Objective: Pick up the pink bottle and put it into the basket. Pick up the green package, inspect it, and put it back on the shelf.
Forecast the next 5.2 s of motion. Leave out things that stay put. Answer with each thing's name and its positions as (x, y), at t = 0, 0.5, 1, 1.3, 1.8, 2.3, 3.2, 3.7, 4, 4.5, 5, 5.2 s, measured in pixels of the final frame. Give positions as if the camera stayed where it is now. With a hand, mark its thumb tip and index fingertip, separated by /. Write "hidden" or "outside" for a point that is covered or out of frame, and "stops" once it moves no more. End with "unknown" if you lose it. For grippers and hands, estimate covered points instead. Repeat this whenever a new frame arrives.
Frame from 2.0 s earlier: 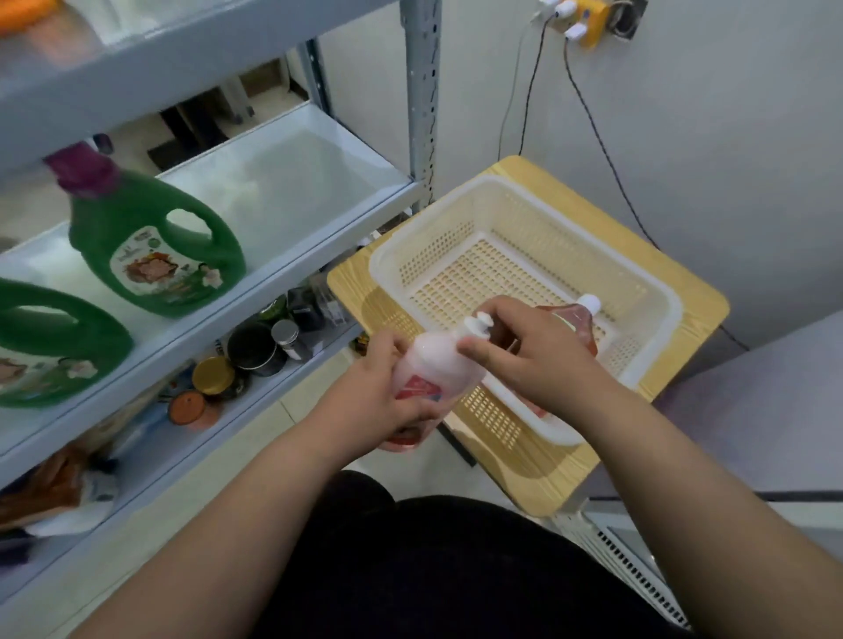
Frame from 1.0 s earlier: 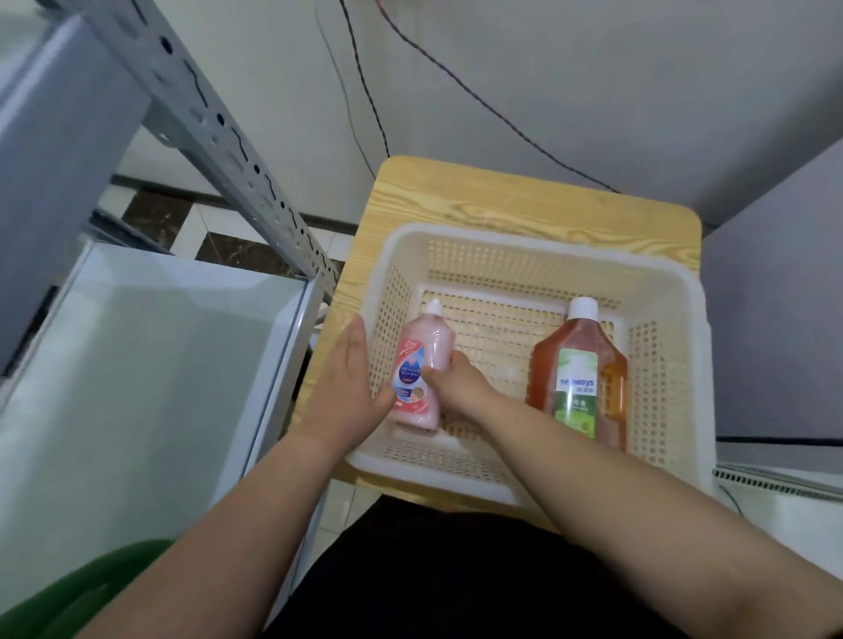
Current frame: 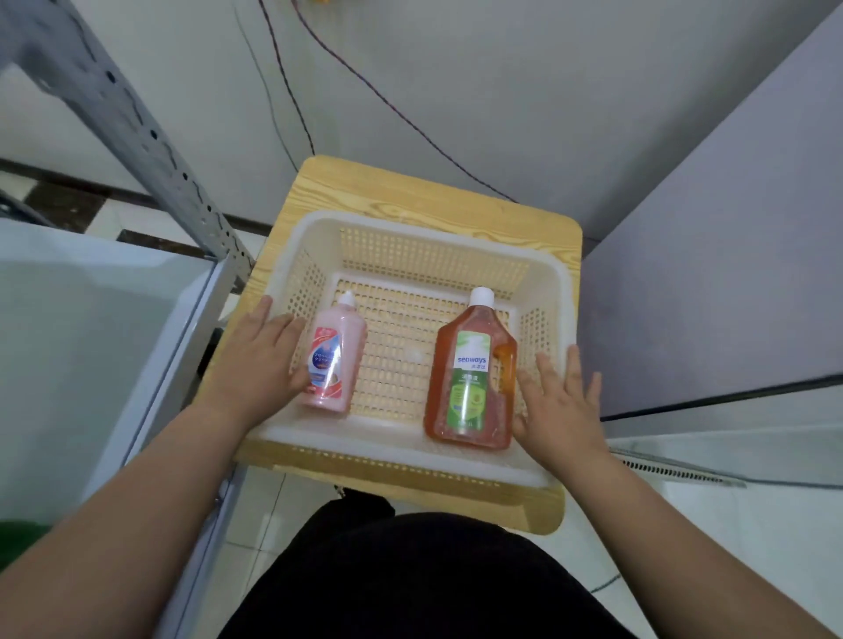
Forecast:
left hand: (309, 365)/(292, 323) outside outside outside outside unknown
right hand: (514, 409)/(520, 367) (408, 610)/(397, 577) outside outside outside unknown

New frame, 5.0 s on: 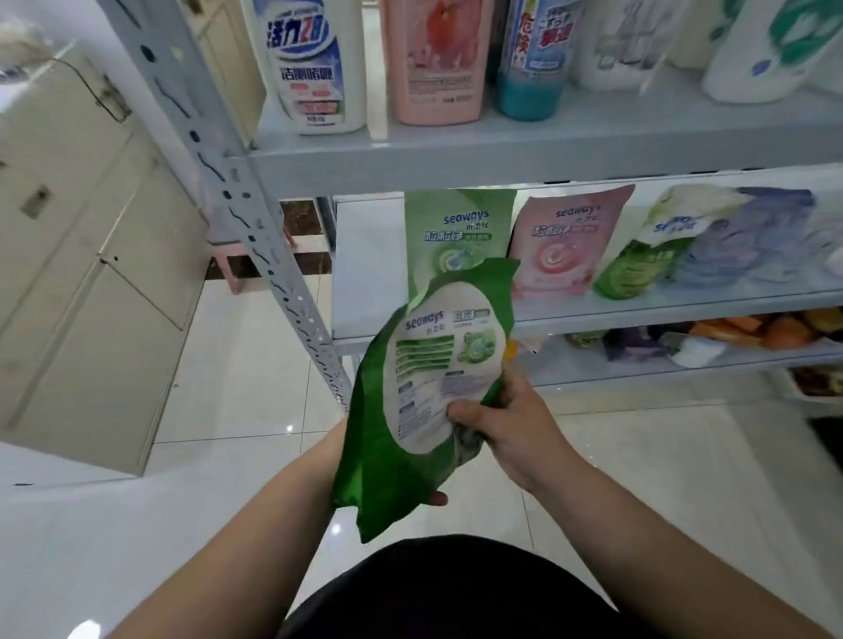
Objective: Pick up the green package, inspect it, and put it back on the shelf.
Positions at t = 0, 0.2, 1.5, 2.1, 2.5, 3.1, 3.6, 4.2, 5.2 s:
green Seaways laundry pod pouch: (424, 389) (484, 361) (492, 358) (429, 397) (588, 421) outside outside outside outside
left hand: (403, 410)/(428, 426) (413, 368)/(444, 383) (431, 382)/(457, 388) (388, 430)/(393, 408) (538, 434)/(534, 423) outside/(826, 463) outside outside outside
right hand: (447, 407)/(451, 359) (513, 387)/(518, 349) (525, 384)/(525, 354) (462, 376)/(470, 337) (608, 469)/(610, 450) outside outside outside outside

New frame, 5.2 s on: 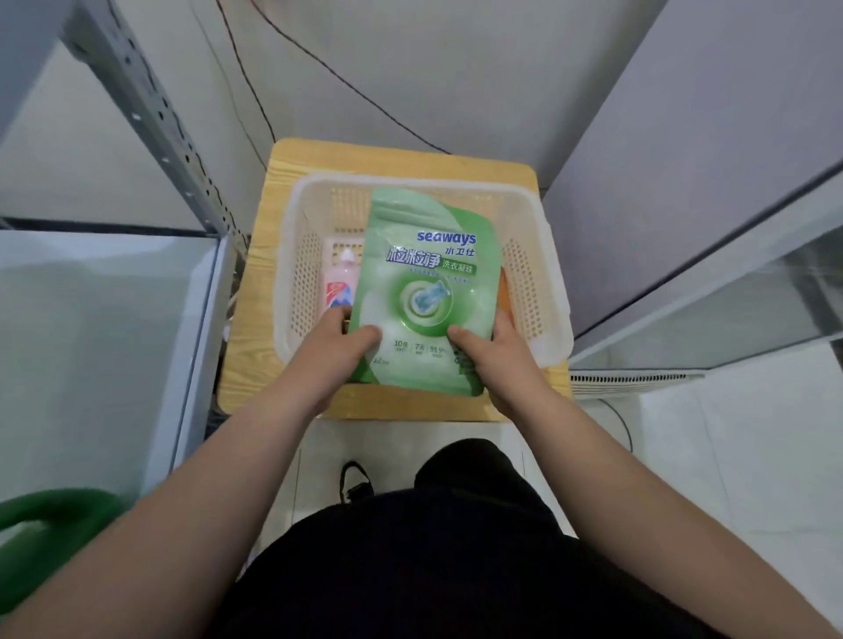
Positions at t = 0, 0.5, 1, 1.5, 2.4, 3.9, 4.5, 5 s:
left hand: (379, 334)/(372, 320) (377, 335)/(356, 299) (400, 330)/(400, 290) (395, 432)/(359, 422) outside unknown
right hand: (448, 330)/(455, 307) (434, 313)/(452, 271) (429, 319)/(438, 283) (411, 380)/(397, 372) outside unknown

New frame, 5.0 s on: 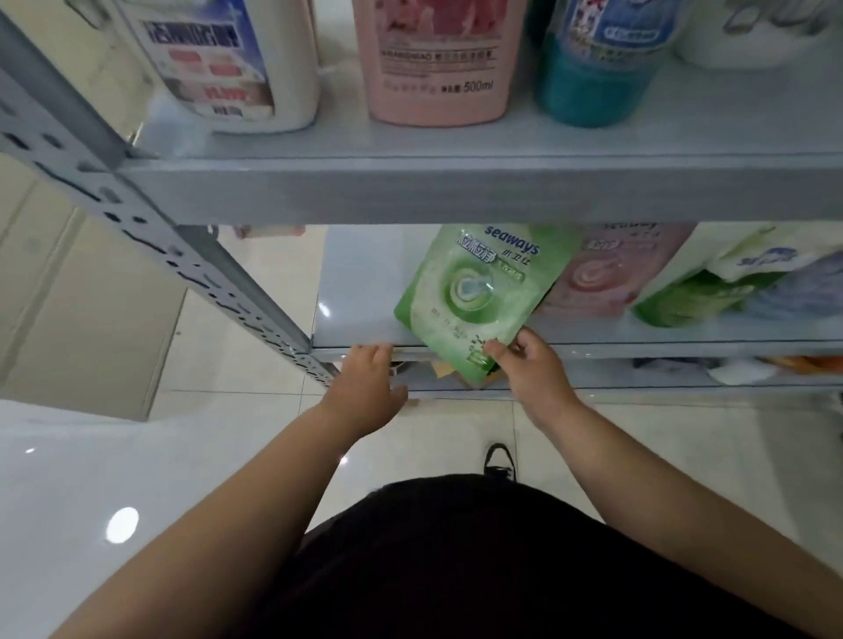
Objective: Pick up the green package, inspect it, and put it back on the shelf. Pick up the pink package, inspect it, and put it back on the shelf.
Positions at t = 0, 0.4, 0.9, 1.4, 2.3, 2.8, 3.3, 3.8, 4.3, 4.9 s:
green Seaways laundry pod pouch: (481, 290) (481, 367) (557, 398) (623, 447) (483, 408) (417, 466) (440, 406) (442, 277) (434, 276) (432, 264)
left hand: (405, 384)/(389, 339) (423, 366)/(427, 382) (553, 444)/(583, 458) (610, 539)/(562, 477) (391, 431)/(450, 444) (373, 483)/(387, 461) (386, 432)/(390, 416) (389, 313)/(395, 293) (390, 315)/(381, 313) (422, 395)/(422, 375)
right hand: (482, 341)/(484, 340) (523, 422)/(525, 433) (593, 453)/(585, 409) (666, 521)/(643, 460) (504, 485)/(515, 425) (439, 521)/(469, 473) (482, 433)/(478, 438) (486, 293)/(479, 302) (475, 298)/(472, 292) (498, 409)/(490, 409)

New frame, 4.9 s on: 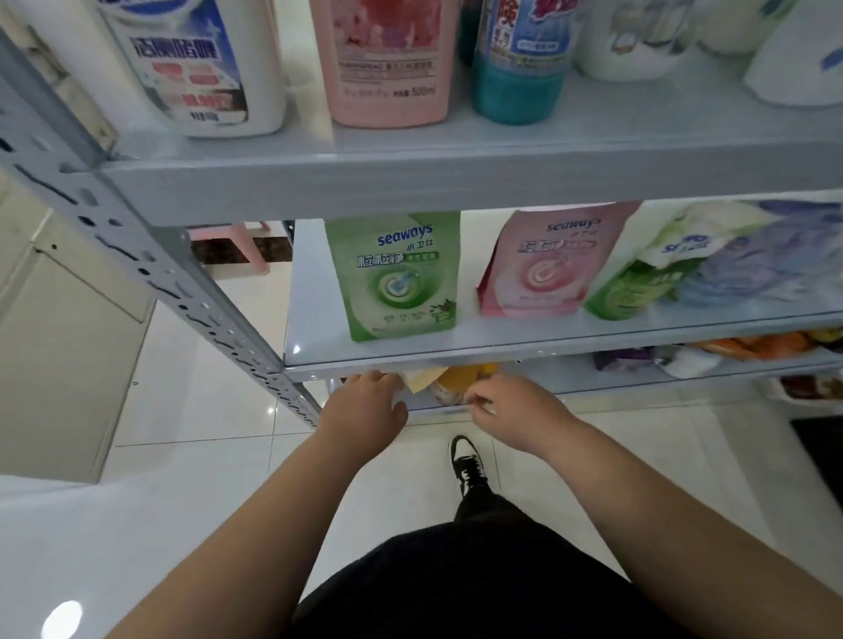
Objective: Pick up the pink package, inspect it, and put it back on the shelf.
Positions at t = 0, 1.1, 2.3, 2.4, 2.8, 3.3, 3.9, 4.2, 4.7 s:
pink Seaways laundry pod pouch: (551, 261) (552, 293) (568, 430) (575, 436) (734, 453) (744, 524) (613, 431) (645, 469) (558, 448)
left hand: (399, 400)/(397, 382) (497, 312)/(500, 296) (611, 473)/(619, 504) (564, 454)/(596, 486) (695, 522)/(627, 466) (642, 512)/(633, 511) (580, 483)/(610, 492) (639, 517)/(662, 517) (530, 545)/(494, 471)
right hand: (474, 405)/(466, 407) (594, 350)/(589, 337) (594, 455)/(577, 446) (620, 459)/(599, 432) (727, 461)/(731, 429) (749, 504)/(712, 498) (760, 490)/(699, 485) (646, 514)/(632, 491) (581, 470)/(581, 434)

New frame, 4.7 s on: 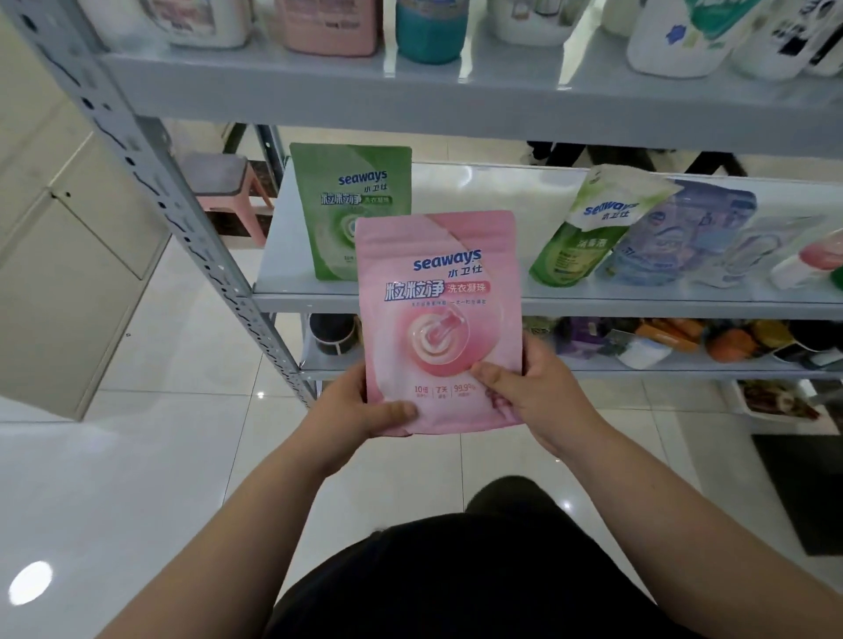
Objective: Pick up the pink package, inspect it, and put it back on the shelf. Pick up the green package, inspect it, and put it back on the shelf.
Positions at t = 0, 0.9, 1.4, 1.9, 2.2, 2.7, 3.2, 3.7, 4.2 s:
pink Seaways laundry pod pouch: (440, 323) (482, 239) (476, 225) stops
green and white Seaways refill pouch: (598, 225) (598, 225) (598, 225) (598, 225) (598, 225) (598, 225) (593, 233) (612, 278) (586, 326)
left hand: (417, 412)/(407, 369) (412, 323)/(398, 284) (402, 324)/(396, 279) (420, 350)/(419, 323) (466, 386)/(463, 371) (558, 288)/(531, 250) (575, 252)/(566, 234) (590, 292)/(569, 278) (573, 344)/(596, 375)
right hand: (471, 363)/(480, 340) (503, 267)/(501, 272) (496, 252)/(492, 254) (488, 317)/(486, 298) (526, 380)/(521, 381) (598, 348)/(592, 344) (632, 316)/(621, 315) (600, 286)/(603, 267) (635, 298)/(582, 310)

